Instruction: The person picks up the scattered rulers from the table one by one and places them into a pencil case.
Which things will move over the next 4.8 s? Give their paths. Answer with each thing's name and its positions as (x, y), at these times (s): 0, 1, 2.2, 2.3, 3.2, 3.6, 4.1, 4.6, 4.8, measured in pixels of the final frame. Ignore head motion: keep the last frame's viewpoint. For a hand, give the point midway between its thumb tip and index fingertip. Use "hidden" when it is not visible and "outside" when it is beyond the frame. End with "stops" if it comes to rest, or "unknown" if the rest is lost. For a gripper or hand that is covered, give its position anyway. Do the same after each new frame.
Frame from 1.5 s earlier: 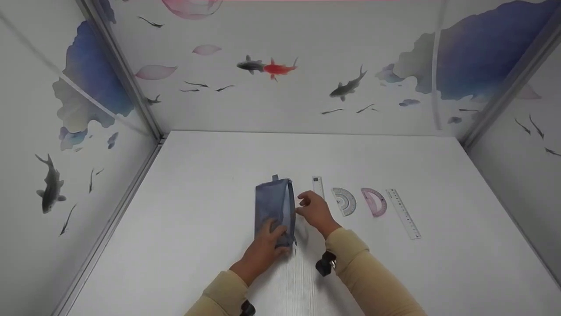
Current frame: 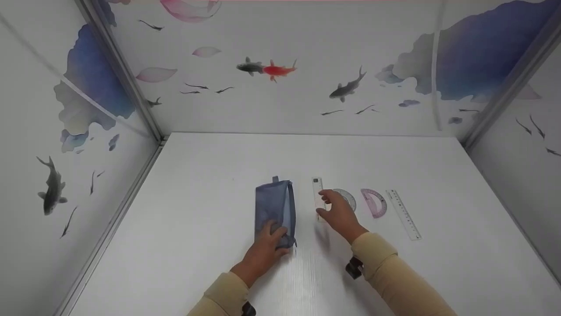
right hand: (321, 202) (350, 199) (383, 200) (386, 200) (402, 206) (405, 209) (407, 211) stops

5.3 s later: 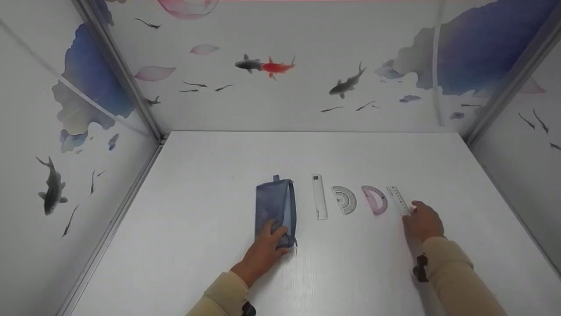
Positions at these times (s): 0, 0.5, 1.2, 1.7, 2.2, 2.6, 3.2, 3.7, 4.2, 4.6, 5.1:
clear straight ruler with printed scale: (403, 207) (403, 207) (403, 207) (403, 207) (404, 207) (404, 207) (402, 205) (401, 204) (400, 203) (394, 202) (381, 201)
right hand: (411, 210) (411, 210) (412, 212) (412, 212) (412, 214) (412, 214) (406, 212) (404, 208) (401, 206) (394, 204) (382, 203)

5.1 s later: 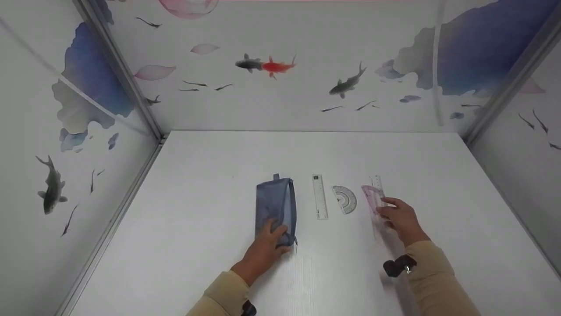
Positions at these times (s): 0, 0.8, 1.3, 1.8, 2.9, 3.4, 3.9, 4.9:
clear straight ruler with printed scale: (381, 201) (362, 202) (352, 202) (343, 203) (323, 201) (317, 202) (312, 203) (304, 203)
right hand: (382, 203) (365, 204) (356, 206) (347, 207) (328, 205) (321, 206) (317, 207) (308, 208)

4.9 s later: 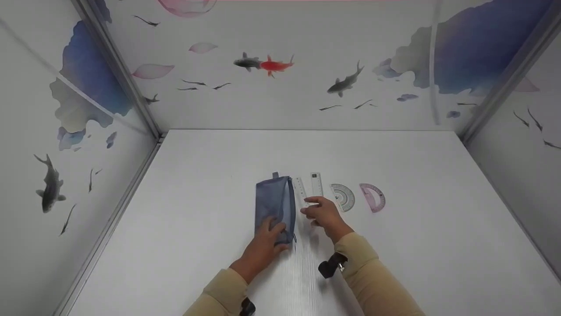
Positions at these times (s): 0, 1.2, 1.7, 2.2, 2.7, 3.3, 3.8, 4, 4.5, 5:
clear straight ruler with printed scale: (302, 201) (291, 202) (287, 203) (285, 202) (285, 202) hidden hidden hidden hidden hidden
right hand: (307, 206) (297, 206) (294, 206) (293, 203) (294, 203) (300, 201) (306, 198) (309, 198) (314, 201) (321, 202)

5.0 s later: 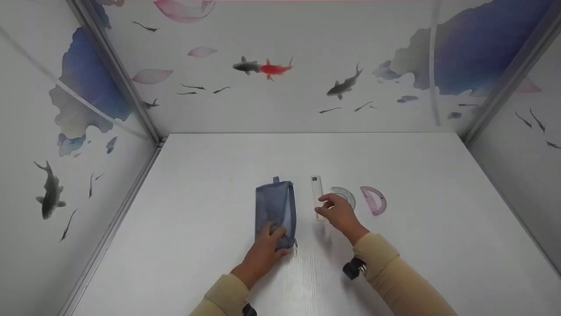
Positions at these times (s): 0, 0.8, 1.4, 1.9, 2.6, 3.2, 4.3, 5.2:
right hand: (321, 206) (331, 204) (339, 204) (343, 204) (350, 201) (360, 197) (375, 189) (382, 189)

